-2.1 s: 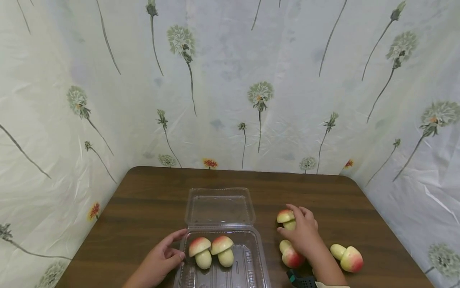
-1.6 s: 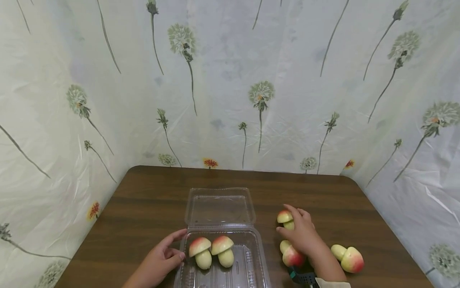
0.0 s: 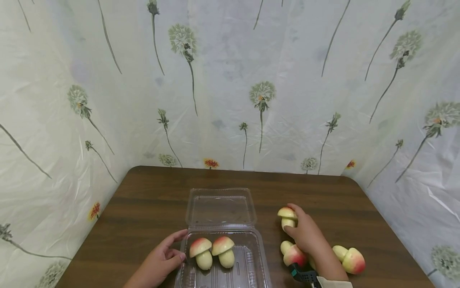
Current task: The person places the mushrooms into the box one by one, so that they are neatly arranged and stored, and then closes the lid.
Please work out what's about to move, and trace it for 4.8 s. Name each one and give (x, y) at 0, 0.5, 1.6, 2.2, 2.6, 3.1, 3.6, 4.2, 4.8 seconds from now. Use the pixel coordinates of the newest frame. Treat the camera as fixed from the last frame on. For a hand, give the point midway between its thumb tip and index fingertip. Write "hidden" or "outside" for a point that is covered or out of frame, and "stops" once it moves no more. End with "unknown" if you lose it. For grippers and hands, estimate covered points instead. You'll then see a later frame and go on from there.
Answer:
yellow toy mushroom with red cap: (287, 218) (284, 216) (274, 215) (267, 218) (260, 222) (252, 229) (247, 236) (245, 242) (244, 243)
right hand: (293, 212) (290, 211) (280, 210) (273, 214) (266, 218) (258, 226) (254, 232) (252, 237) (251, 238)

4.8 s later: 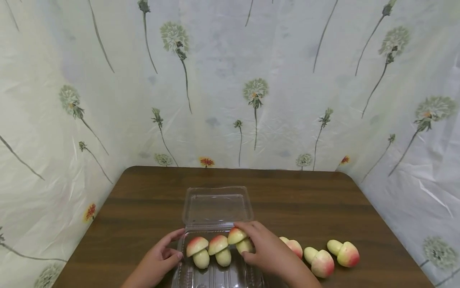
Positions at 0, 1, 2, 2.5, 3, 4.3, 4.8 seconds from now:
right hand: (247, 235) (246, 235) (246, 241) (247, 242) (246, 241) (270, 231) (295, 229)

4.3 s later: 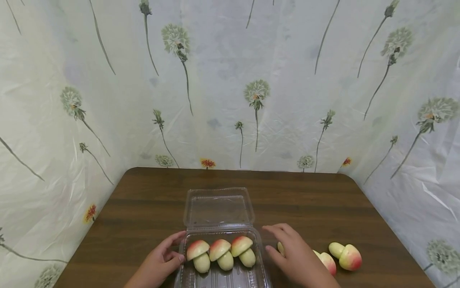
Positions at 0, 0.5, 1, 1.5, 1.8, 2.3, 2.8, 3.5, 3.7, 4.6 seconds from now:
yellow toy mushroom with red cap: (346, 256) (346, 256) (346, 256) (346, 256) (346, 256) (346, 256) (346, 256) (347, 254) (347, 254) (345, 246)
right hand: (271, 234) (296, 231) (322, 231) (339, 230) (345, 232) (350, 238) (349, 243) (347, 245) (348, 244) (347, 237)

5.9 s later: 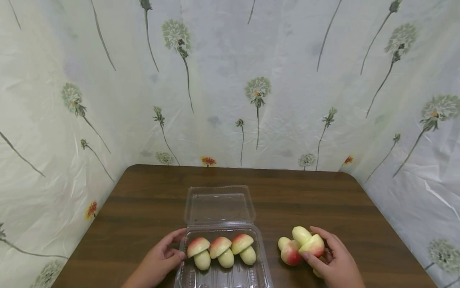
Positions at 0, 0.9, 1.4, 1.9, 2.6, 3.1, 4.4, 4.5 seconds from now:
yellow toy mushroom with red cap: (308, 242) (276, 256) (262, 256) (240, 260) (219, 265) (209, 270) (202, 276) (201, 276)
right hand: (312, 235) (283, 252) (267, 253) (246, 256) (225, 261) (215, 266) (209, 275) (208, 275)

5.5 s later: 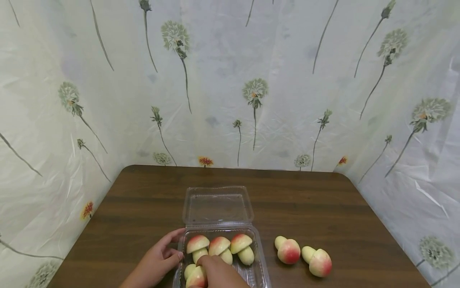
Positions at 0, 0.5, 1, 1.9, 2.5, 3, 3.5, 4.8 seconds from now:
right hand: (204, 275) (203, 276) (205, 272) (216, 258) (230, 261) (245, 264) (268, 259) (326, 240)

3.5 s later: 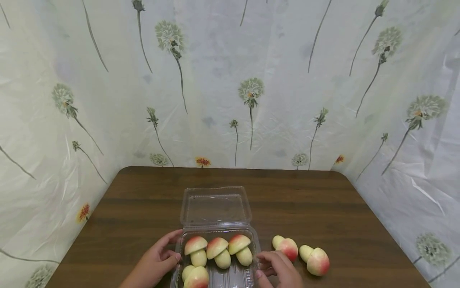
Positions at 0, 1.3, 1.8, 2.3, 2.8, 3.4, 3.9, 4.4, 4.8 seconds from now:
yellow toy mushroom with red cap: (315, 259) (315, 259) (315, 259) (315, 259) (315, 258) (316, 255) (318, 253) (314, 251) (305, 252)
right hand: (265, 259) (323, 239) (324, 246) (321, 249) (318, 251) (320, 251) (320, 248) (318, 246) (310, 249)

